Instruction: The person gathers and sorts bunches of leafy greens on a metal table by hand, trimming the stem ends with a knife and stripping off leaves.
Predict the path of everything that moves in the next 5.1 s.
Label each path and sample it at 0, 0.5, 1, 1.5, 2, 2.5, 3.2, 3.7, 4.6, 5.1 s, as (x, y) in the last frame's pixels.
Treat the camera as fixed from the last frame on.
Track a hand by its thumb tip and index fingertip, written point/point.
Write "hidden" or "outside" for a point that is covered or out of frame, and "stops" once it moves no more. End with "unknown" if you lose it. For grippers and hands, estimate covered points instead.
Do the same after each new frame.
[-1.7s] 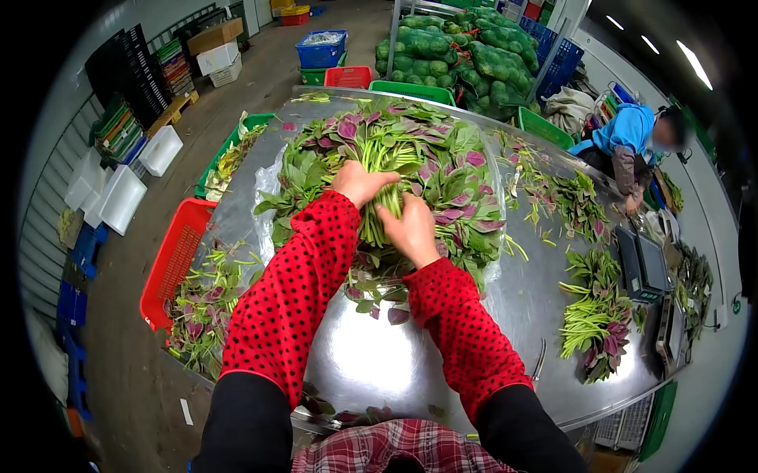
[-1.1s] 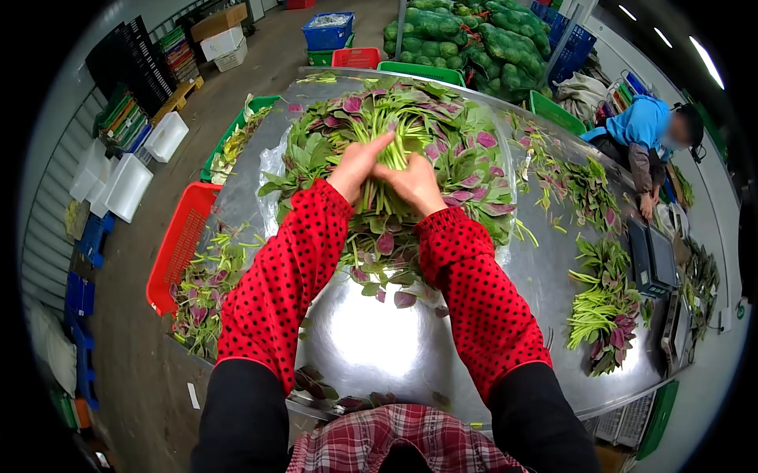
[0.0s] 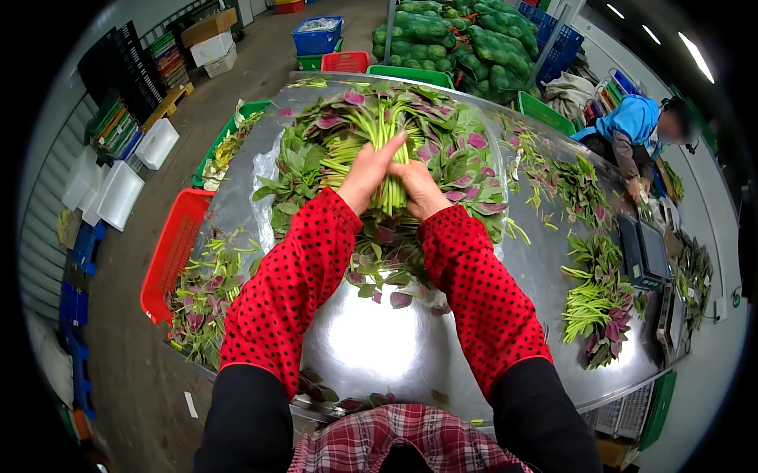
bunch of green and purple amaranth: (385, 140) (445, 133) (563, 205) (338, 227) (333, 327) (325, 326) (326, 320) (321, 316) (309, 318) (310, 317)
curved knife with wooden handle: (535, 368) (535, 368) (535, 368) (535, 368) (535, 368) (535, 368) (535, 368) (537, 367) (414, 371) (415, 375)
left hand: (399, 134)/(388, 148) (429, 276)/(425, 258) (301, 287)/(298, 270) (245, 331)/(237, 310) (334, 359)/(329, 336) (375, 392)/(388, 365) (379, 364)/(391, 322) (377, 339)/(379, 327) stops
right hand: (382, 165)/(379, 161) (460, 175)/(456, 163) (596, 287)/(578, 243) (401, 332)/(403, 291) (430, 259)/(428, 270) (396, 275)/(403, 275) (424, 321)/(422, 313) (541, 367)/(554, 368) (409, 369)/(417, 363) (412, 388)/(421, 384)

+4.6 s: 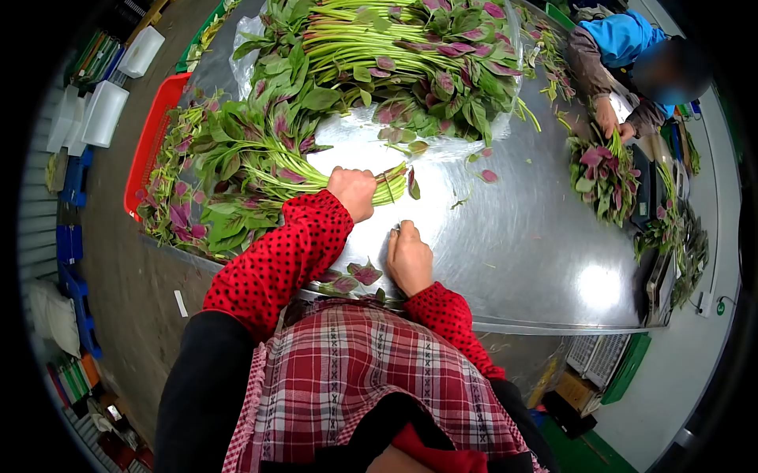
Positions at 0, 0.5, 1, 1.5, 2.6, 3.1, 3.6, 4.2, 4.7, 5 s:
bunch of green and purple amaranth: (284, 171) (286, 170) (269, 171) (256, 165) (311, 197) (373, 162) (171, 158) (228, 219) (315, 173) (346, 196)
curved knife with wooden handle: (397, 229) (397, 239) (406, 220) (397, 194) (498, 224) (554, 311) stops
left hand: (362, 197)/(361, 188) (362, 196)/(361, 188) (360, 198)/(357, 181) (354, 199)/(345, 178) (313, 115)/(332, 73) (313, 97)/(317, 100) (128, 86)/(126, 75) (174, 158)/(170, 150) (416, 175)/(406, 151) (407, 195)/(397, 140)
right hand: (392, 234)/(402, 229) (395, 261)/(405, 257) (392, 239)/(398, 237) (378, 213)/(387, 206) (499, 222)/(504, 223) (507, 278)/(531, 269) (357, 234)/(360, 209) (378, 293)/(372, 282) (342, 291)/(342, 268) (382, 289)/(382, 276)

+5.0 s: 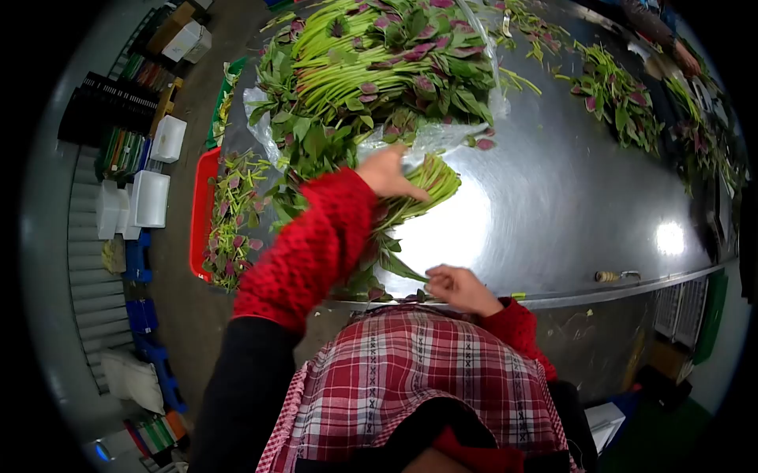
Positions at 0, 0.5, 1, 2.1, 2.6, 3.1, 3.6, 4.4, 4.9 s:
bunch of green and purple amaranth: (373, 213) (369, 212) (370, 212) (300, 202) (269, 189) (292, 222) (313, 253) (340, 260) (330, 265)
left hand: (424, 195)/(403, 150) (373, 249)/(353, 187) (360, 241)/(355, 197) (289, 231)/(294, 214) (261, 205)/(263, 193) (280, 243)/(272, 214) (304, 286)/(317, 260) (335, 310)/(354, 278) (317, 306)/(337, 281)
right hand: (427, 289)/(427, 278) (356, 278)/(357, 260) (410, 288)/(408, 279) (439, 290)/(441, 283) (363, 266)/(358, 243) (379, 199)/(391, 176) (455, 181)/(443, 177) (398, 224)/(398, 211) (425, 161)/(431, 160)

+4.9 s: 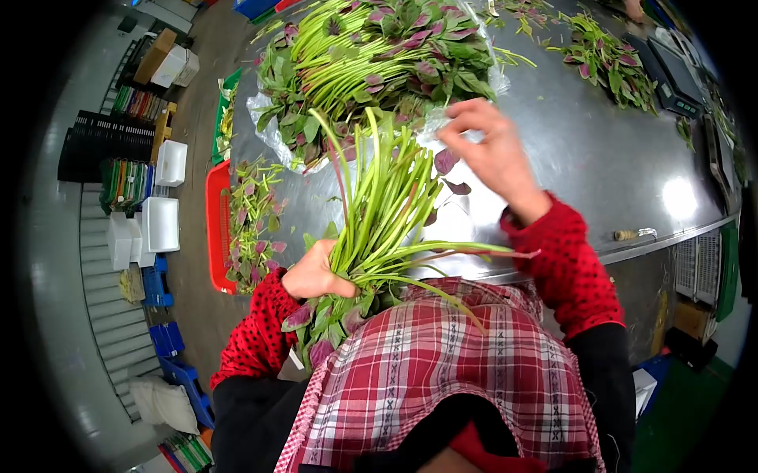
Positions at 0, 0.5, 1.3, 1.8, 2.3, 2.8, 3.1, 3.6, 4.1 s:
bunch of green and purple amaranth: (361, 248) (359, 255) (359, 249) (416, 229) (408, 232) (394, 237) (377, 247) (396, 243) (395, 242)
left hand: (354, 291)/(370, 263) (360, 296)/(378, 268) (349, 289)/(375, 258) (404, 277)/(429, 241) (405, 283)/(425, 231) (383, 276)/(408, 235) (361, 274)/(385, 240) (395, 267)/(407, 245) (380, 261)/(406, 234)
right hand: (442, 135)/(447, 134) (381, 233)/(384, 215) (437, 216)/(448, 213) (468, 160)/(469, 160) (452, 177)/(445, 178) (459, 133)/(465, 143) (471, 182)/(470, 187) (419, 232)/(414, 237) (460, 216)/(457, 221)

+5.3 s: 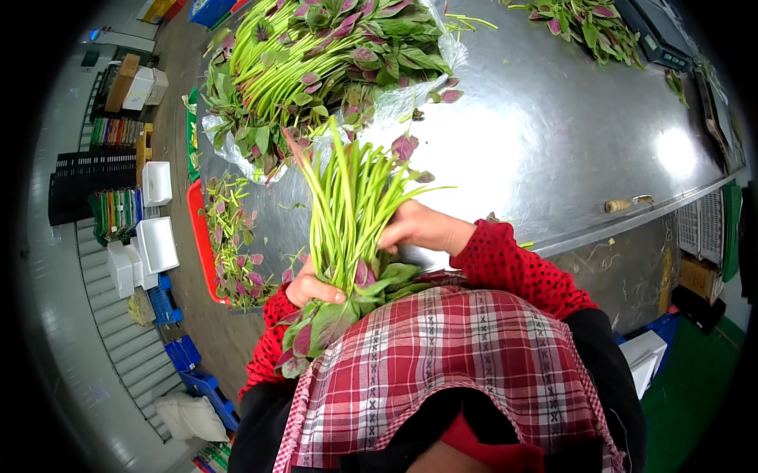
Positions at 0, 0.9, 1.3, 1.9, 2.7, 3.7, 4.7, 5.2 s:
bunch of green and purple amaranth: (346, 254) (334, 318) (340, 312) (347, 230) (399, 179) (392, 194) (408, 83) (398, 52)
smaller bunch of green and purple amaranth: hidden hidden hidden hidden hidden hidden (185, 178) (187, 155)
left hand: (339, 298)/(363, 253) (326, 353)/(344, 339) (325, 345)/(347, 330) (307, 188)/(303, 152) (434, 275)/(414, 254) (405, 253)/(408, 240) (207, 224)/(212, 221) (205, 192)/(208, 188)
right hand: (379, 243)/(363, 230) (415, 295)/(420, 265) (347, 307)/(296, 240) (418, 287)/(401, 270) (416, 253)/(410, 244) (424, 271)/(421, 249) (451, 166)/(449, 163) (432, 119)/(431, 115)

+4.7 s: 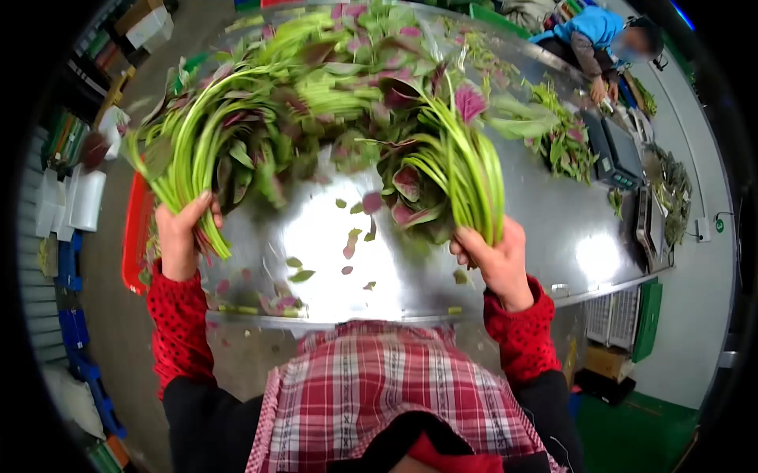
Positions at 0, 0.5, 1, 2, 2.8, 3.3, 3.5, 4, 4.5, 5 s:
bunch of green and purple amaranth: (450, 160) (448, 134) (456, 129) (386, 207) (380, 211) (377, 213) (374, 215) (366, 217) (359, 211) (364, 210)
smaller bunch of green and purple amaranth: (207, 136) (226, 116) (254, 126) (316, 212) (293, 199) (305, 204) (303, 207) (294, 205) (282, 211) (285, 214)
left hand: (206, 194)/(210, 194) (223, 162)/(225, 159) (256, 165)/(256, 162) (348, 255)/(350, 247) (318, 234)/(318, 234) (343, 248)/(339, 244) (341, 247)/(337, 241) (333, 237)/(329, 236) (320, 243)/(317, 240) (323, 252)/(323, 241)
right hand: (459, 226)/(454, 224) (451, 190)/(448, 186) (445, 182)/(440, 178) (359, 271)/(358, 256) (375, 277)/(375, 269) (364, 280)/(367, 270) (362, 281)/(363, 270) (360, 284)/(361, 274) (363, 285)/(366, 274) (357, 280)/(354, 266)

